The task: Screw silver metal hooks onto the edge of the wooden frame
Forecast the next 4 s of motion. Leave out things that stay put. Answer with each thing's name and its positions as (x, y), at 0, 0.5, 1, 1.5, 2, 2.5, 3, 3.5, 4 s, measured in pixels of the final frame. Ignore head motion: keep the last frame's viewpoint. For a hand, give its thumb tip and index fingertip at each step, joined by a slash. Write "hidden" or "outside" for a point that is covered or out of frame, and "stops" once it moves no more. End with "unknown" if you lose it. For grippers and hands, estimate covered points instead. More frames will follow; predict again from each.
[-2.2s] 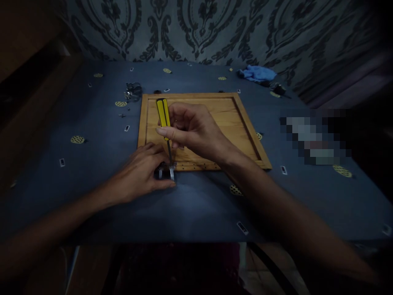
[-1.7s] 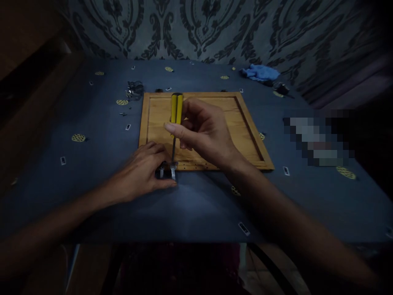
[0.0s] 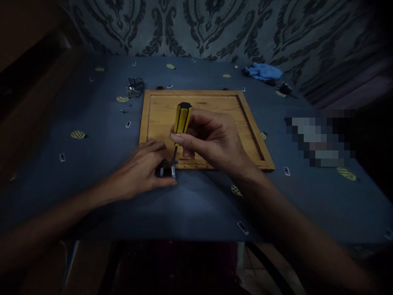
yellow and black screwdriver: (181, 127) (185, 123) (183, 124) (188, 122) (189, 122) (189, 125) stops
right hand: (167, 139)/(184, 141) (166, 134)/(179, 129) (166, 137)/(178, 134) (169, 130)/(185, 127) (167, 132)/(184, 131) (169, 137)/(175, 123) (170, 133)/(182, 126) (174, 133)/(177, 121) (167, 137)/(188, 132)

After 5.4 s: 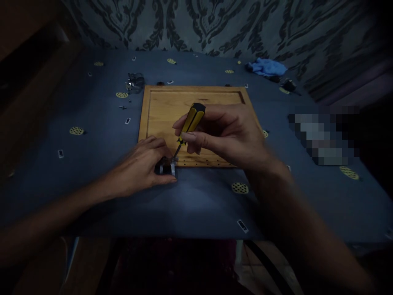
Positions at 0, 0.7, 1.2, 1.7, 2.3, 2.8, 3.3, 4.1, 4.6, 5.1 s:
yellow and black screwdriver: (190, 125) (182, 116) (194, 114) (191, 119) (189, 123) (188, 129) (190, 124) (187, 122) (190, 124) (193, 124)
right hand: (177, 137)/(174, 131) (166, 126)/(173, 127) (171, 121)/(191, 126) (170, 129)/(189, 133) (167, 136)/(185, 134) (165, 142)/(185, 140) (164, 138)/(183, 126) (175, 128)/(174, 119) (169, 135)/(187, 132) (168, 138)/(190, 129)

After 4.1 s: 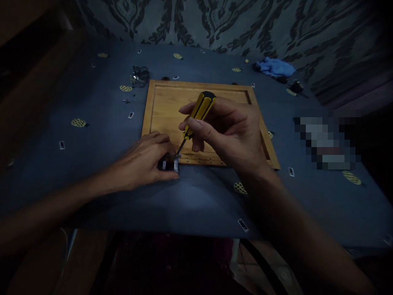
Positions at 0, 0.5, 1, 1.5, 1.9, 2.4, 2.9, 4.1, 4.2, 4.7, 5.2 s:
right hand: (185, 120)/(183, 113) (177, 128)/(195, 127) (176, 132)/(198, 124) (176, 136)/(186, 128) (181, 135)/(182, 122) (177, 136)/(190, 127) (180, 119)/(193, 118) (178, 124)/(201, 130) (175, 127)/(200, 134) (173, 132)/(188, 126) (178, 142)/(184, 131)

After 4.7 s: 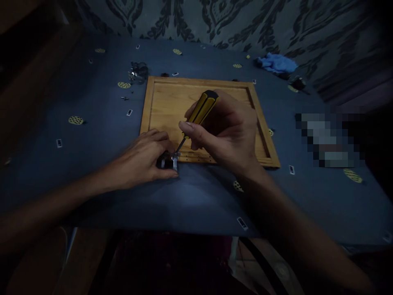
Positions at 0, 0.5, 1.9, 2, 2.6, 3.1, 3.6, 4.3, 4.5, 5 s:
yellow and black screwdriver: (198, 116) (201, 117) (196, 115) (197, 115) (214, 110) (204, 115) (202, 117) (199, 119) stops
right hand: (171, 129)/(187, 123) (176, 139)/(183, 128) (184, 114)/(183, 114) (181, 117)/(187, 118) (191, 104)/(210, 121) (182, 115)/(205, 126) (178, 122)/(201, 133) (180, 130)/(184, 126) (173, 127)/(188, 129) (172, 124)/(188, 126)

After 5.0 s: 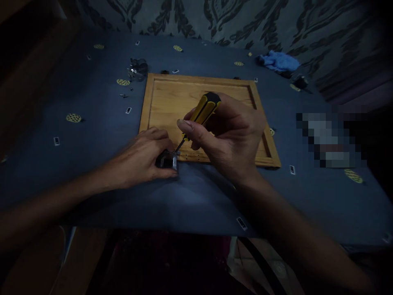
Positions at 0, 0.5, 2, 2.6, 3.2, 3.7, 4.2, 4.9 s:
yellow and black screwdriver: (200, 116) (198, 121) (199, 121) (201, 117) (198, 117) (195, 119) (210, 110) (200, 117)
right hand: (172, 122)/(189, 124) (170, 123)/(193, 136) (172, 129)/(186, 132) (171, 120)/(191, 131) (173, 121)/(186, 129) (169, 131)/(183, 130) (180, 114)/(200, 124) (175, 119)/(190, 130)

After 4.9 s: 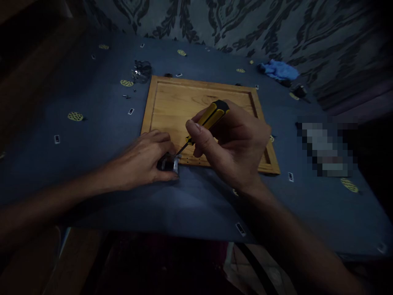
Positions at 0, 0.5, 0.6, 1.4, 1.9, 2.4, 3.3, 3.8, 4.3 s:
yellow and black screwdriver: (205, 123) (202, 121) (201, 121) (203, 123) (200, 122) (199, 122) (199, 121) (203, 119) (211, 116)
right hand: (181, 124)/(194, 134) (186, 129)/(187, 122) (182, 132)/(190, 127) (180, 125)/(203, 129) (179, 137)/(185, 132) (175, 137)/(188, 134) (173, 134)/(188, 133) (176, 132)/(192, 133) (180, 125)/(196, 131)

